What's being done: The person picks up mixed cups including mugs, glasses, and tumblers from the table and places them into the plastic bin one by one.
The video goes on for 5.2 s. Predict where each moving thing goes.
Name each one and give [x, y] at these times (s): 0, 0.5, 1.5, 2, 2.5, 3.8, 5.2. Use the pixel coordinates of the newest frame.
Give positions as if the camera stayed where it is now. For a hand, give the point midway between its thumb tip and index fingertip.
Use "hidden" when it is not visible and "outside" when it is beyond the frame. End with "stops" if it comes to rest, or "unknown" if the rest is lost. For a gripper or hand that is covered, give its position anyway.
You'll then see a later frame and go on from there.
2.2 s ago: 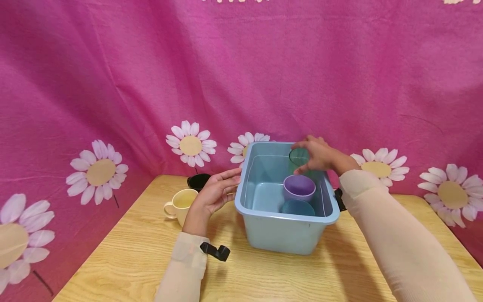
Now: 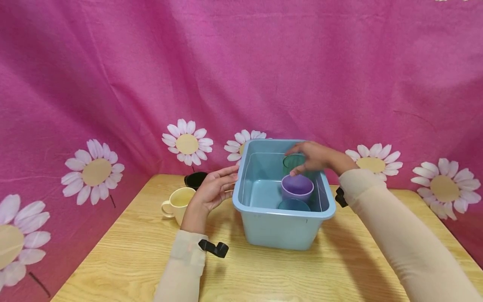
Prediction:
pale yellow mug: [182, 204] [182, 204] [182, 204] [182, 204] [182, 204] [189, 209] [189, 189]
left hand: [242, 170] [242, 170] [242, 170] [234, 171] [221, 180] [198, 199] [199, 184]
right hand: [289, 165] [302, 155] [323, 166] stops

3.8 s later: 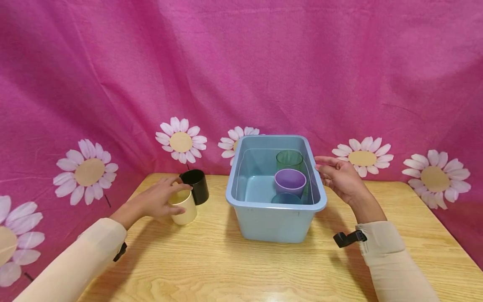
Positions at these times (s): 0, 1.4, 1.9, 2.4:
pale yellow mug: [183, 207] [181, 188] [187, 164] [198, 149]
left hand: [193, 197] [193, 183] [197, 159] [207, 144]

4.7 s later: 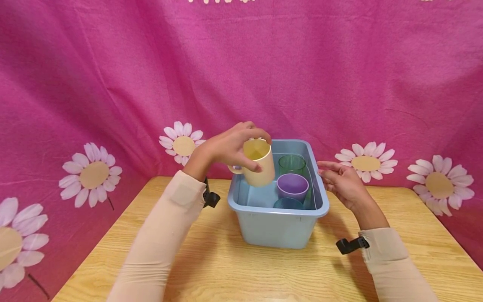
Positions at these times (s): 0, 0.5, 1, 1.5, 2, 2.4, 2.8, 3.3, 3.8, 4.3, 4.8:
pale yellow mug: [257, 163] [263, 170] [265, 178] [264, 183] [263, 188] [264, 191] [265, 193] [267, 196] stops
left hand: [267, 157] [274, 166] [275, 176] [271, 182] [270, 188] [270, 192] [271, 194] [273, 198] stops

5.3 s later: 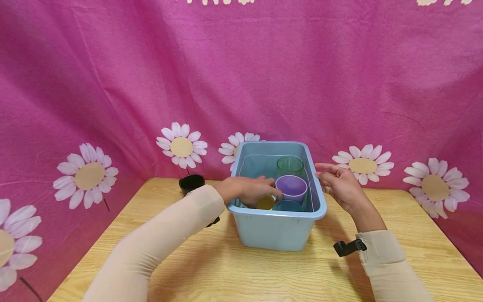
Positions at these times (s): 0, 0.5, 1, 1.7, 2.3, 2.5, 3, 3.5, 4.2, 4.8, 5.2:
black cup: [192, 184] [192, 184] [192, 184] [192, 184] [192, 184] [192, 184] [192, 184] [196, 193] [196, 192] [197, 192] [199, 189]
left hand: [270, 204] [270, 201] [272, 190] [262, 173] [241, 168] [235, 169] [221, 176] [210, 183] [204, 184] stops

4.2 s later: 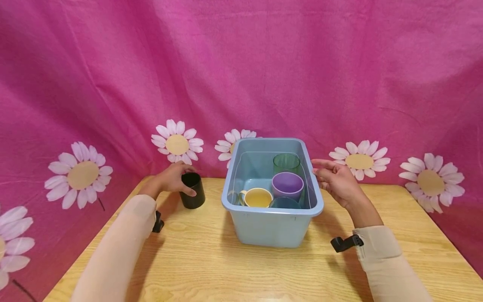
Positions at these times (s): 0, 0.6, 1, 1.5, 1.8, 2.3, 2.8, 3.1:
black cup: [192, 190] [192, 191] [194, 188] [193, 180] [193, 174] [192, 162] [194, 149] [199, 145]
left hand: [201, 182] [201, 182] [202, 180] [201, 174] [202, 169] [203, 157] [205, 145] [209, 142]

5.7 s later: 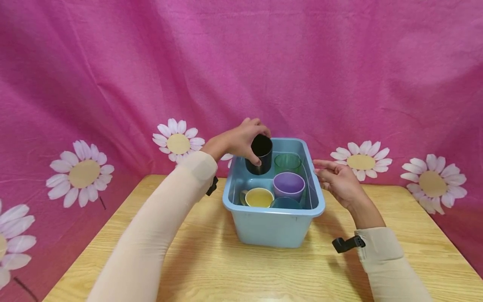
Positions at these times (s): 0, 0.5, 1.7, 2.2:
black cup: [260, 155] [260, 166] [260, 176] [258, 178]
left hand: [267, 151] [268, 162] [266, 175] [263, 179]

